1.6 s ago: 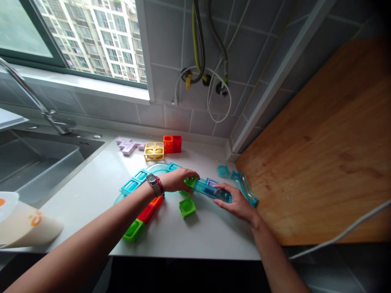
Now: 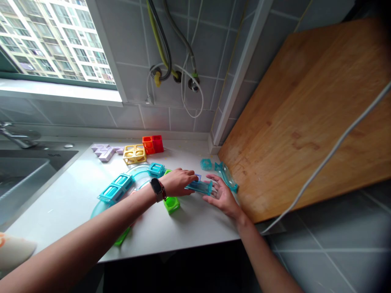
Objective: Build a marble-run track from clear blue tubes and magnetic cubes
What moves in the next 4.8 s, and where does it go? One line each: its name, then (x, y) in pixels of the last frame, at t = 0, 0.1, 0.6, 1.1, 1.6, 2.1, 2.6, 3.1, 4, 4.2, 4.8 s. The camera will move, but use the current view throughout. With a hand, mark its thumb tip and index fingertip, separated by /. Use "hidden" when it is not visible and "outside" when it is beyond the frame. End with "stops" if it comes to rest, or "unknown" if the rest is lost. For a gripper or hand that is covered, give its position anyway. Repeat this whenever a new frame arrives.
straight clear blue tube: (199, 186) (199, 188) (199, 188) (199, 188) (198, 186) (198, 187) (198, 187) (197, 187) (193, 185) (193, 186) (180, 179)
green magnetic cube: (172, 203) (172, 203) (172, 205) (207, 208) (205, 199) (202, 194) (202, 194) (202, 194) (202, 196) (202, 197) (188, 188)
marble-run track of cubes and curved tubes: (131, 186) (131, 186) (131, 186) (131, 186) (131, 186) (131, 186) (131, 186) (131, 186) (131, 186) (118, 207) (104, 204)
left hand: (194, 192)/(196, 183) (195, 193)/(196, 184) (194, 196)/(196, 184) (195, 195)/(196, 184) (194, 194)/(196, 183) (194, 194)/(195, 184) (194, 196)/(195, 184) (194, 197)/(196, 185) (125, 229)/(100, 209) (121, 230)/(101, 212) (109, 232)/(92, 222)
right hand: (207, 196)/(211, 177) (222, 193)/(227, 183) (166, 214)/(175, 197) (211, 217)/(214, 199) (207, 208)/(210, 195) (204, 202)/(207, 187) (204, 203)/(206, 191) (205, 202)/(207, 189) (226, 176)/(207, 173) (223, 176)/(205, 175) (204, 170)/(191, 171)

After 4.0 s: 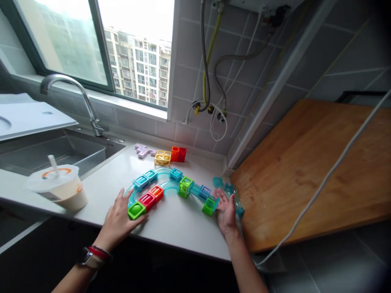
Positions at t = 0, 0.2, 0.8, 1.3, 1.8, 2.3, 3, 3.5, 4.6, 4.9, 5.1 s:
straight clear blue tube: (203, 195) (203, 196) (193, 187) (186, 180) stops
green magnetic cube: (209, 208) (208, 208) (199, 197) (192, 188) stops
marble-run track of cubes and curved tubes: (157, 187) (155, 188) (145, 184) (139, 179) (143, 174) (145, 172) (149, 176) (156, 174) stops
red magnetic cube: (182, 153) (182, 153) (182, 153) (182, 153) (182, 153) (182, 153) (182, 153) (182, 153) (185, 147) (184, 143) (180, 139)
left hand: (144, 212)/(134, 189) (141, 211)/(134, 192) (134, 209)/(126, 197) (134, 203)/(118, 188) (169, 178)/(167, 165) (169, 177)/(166, 175) (155, 170)/(152, 164) (168, 161)/(167, 153) (185, 151)/(186, 144) (185, 146)/(183, 140) (182, 142)/(179, 137)
right hand: (234, 195)/(218, 188) (232, 195)/(216, 190) (215, 184)/(204, 183) (208, 176)/(198, 176) (191, 191)/(198, 181) (193, 192)/(198, 181) (193, 192)/(198, 180) (191, 195)/(198, 178) (209, 180)/(209, 174) (213, 179)/(210, 175) (215, 176)/(212, 174)

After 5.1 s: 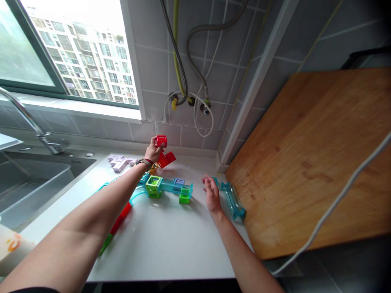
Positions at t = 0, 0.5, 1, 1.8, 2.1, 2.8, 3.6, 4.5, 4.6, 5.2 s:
red magnetic cube: hidden (190, 154) (209, 198) (198, 197) stops
red magnetic cube: (161, 142) (173, 131) (154, 202) (156, 209) (160, 209) (161, 209) hidden (162, 208) stops
orange magnetic cube: (162, 160) (173, 154) (163, 228) (163, 232) (164, 233) (151, 232) hidden (150, 225) stops
orange magnetic cube: hidden (177, 164) (170, 239) (170, 242) (171, 242) (156, 242) (154, 245) stops
wavy clear blue tube: (234, 201) (234, 201) (234, 201) (234, 201) (234, 201) (228, 193) (218, 199) (210, 199) (209, 199) (212, 196)
clear blue slide tube: (230, 203) (230, 203) (230, 203) (230, 203) (230, 203) hidden hidden (204, 227) stops
left hand: (165, 144)/(160, 138) (178, 136)/(174, 128) (158, 204)/(156, 196) (158, 212)/(158, 204) (162, 212)/(162, 203) (165, 211)/(163, 201) (186, 213)/(186, 199) (195, 228)/(196, 223) (192, 228)/(194, 221) (191, 226)/(192, 216)
right hand: (208, 179)/(205, 175) (188, 158)/(190, 149) (209, 200)/(210, 189) (198, 202)/(197, 190) (196, 204)/(199, 187) (226, 199)/(227, 188) (222, 207)/(218, 192) (211, 203)/(208, 191) (209, 204)/(207, 191) (213, 200)/(213, 190)

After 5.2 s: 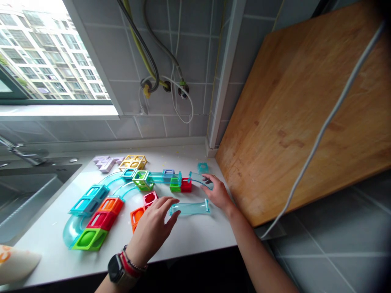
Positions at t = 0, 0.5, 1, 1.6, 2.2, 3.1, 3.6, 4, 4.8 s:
red magnetic cube: (150, 199) (150, 199) (158, 205) (197, 179) (187, 178) stops
orange magnetic cube: (137, 227) (137, 227) (136, 241) (136, 236) stops
wavy clear blue tube: (202, 181) (207, 184) (210, 187) hidden hidden (207, 182) (206, 182) (203, 181) (203, 182)
left hand: (179, 211)/(180, 202) (142, 208)/(140, 196) (153, 213)/(156, 195) (160, 199)/(163, 191) (178, 183)/(182, 172) (180, 188)/(185, 168) (185, 188)/(189, 174) (184, 187)/(189, 175) (191, 187)/(194, 173)
right hand: (203, 185)/(202, 175) (207, 187)/(210, 175) (158, 216)/(154, 194) (200, 189)/(201, 176) (189, 186)/(189, 173) (205, 185)/(205, 174) (207, 187)/(205, 176) (205, 186)/(202, 175) (203, 187)/(201, 174)

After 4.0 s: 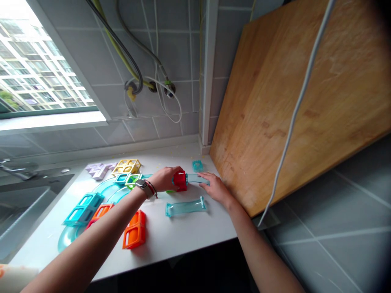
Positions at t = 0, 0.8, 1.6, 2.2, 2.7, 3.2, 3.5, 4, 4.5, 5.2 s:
orange magnetic cube: (137, 221) (137, 221) (137, 221) (137, 221) (137, 221) (137, 221) (136, 219) (185, 227) (221, 198) (223, 192)
orange magnetic cube: (133, 238) (133, 238) (133, 238) (133, 238) (133, 238) (133, 238) (130, 239) (154, 246) (143, 226) (144, 227)
clear blue slide tube: (186, 208) (186, 208) (186, 208) (182, 211) (185, 214) (168, 225) stops
left hand: (179, 187)/(183, 174) (186, 187)/(188, 173) (158, 214)/(161, 199) (176, 242)/(183, 236) (180, 242)/(186, 235) (138, 252)/(122, 233) (137, 240)/(125, 224) (150, 260)/(157, 235) (145, 233)/(147, 211) (181, 188)/(188, 172)
right hand: (200, 184)/(195, 174) (198, 185)/(195, 173) (209, 199)/(206, 196) (201, 210)/(200, 196) (207, 212)/(207, 198) (179, 206)/(174, 200) (157, 233)/(151, 224) (185, 239)/(176, 225) (223, 203)/(220, 188) (227, 193)/(223, 186)

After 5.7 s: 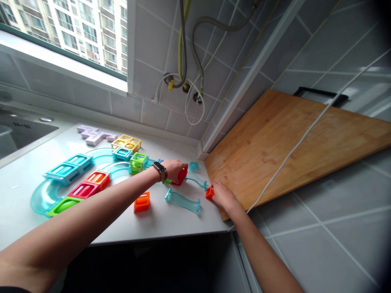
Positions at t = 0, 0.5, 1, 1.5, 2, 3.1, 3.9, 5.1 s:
straight clear blue tube: (152, 164) (152, 164) (152, 164) (152, 164) (152, 164) (152, 164) (155, 164) (144, 159)
green magnetic cube: (169, 177) (169, 177) (169, 177) (169, 177) (169, 177) (169, 177) (163, 175) (154, 168)
marble-run track of cubes and curved tubes: (93, 172) (93, 172) (93, 172) (93, 172) (93, 172) (95, 170) (92, 167) (78, 163)
red magnetic cube: (178, 181) (178, 181) (178, 181) (178, 181) (178, 181) (178, 181) (172, 178) (164, 171)
red magnetic cube: (183, 173) (185, 173) (185, 173) (185, 173) (186, 174) (179, 174) (175, 171) (167, 164)
orange magnetic cube: (210, 193) (209, 195) (209, 190) (208, 189) (209, 189) hidden (209, 183) (198, 179)
wavy clear blue tube: (196, 179) (196, 179) (196, 179) (196, 179) (196, 179) (191, 181) (184, 177) (181, 173)
left hand: (177, 182)/(186, 170) (186, 182)/(190, 173) (184, 183)/(189, 174) (185, 184)/(188, 175) (184, 184)/(189, 175) (96, 191)/(69, 174) (99, 177)/(86, 165) (152, 203)/(155, 194)
right hand: (216, 193)/(212, 188) (214, 197)/(208, 190) (214, 195)/(213, 191) (212, 193)/(210, 190) (210, 193)/(205, 180) (189, 192)/(190, 172) (177, 182)/(178, 175) (205, 178)/(203, 174)

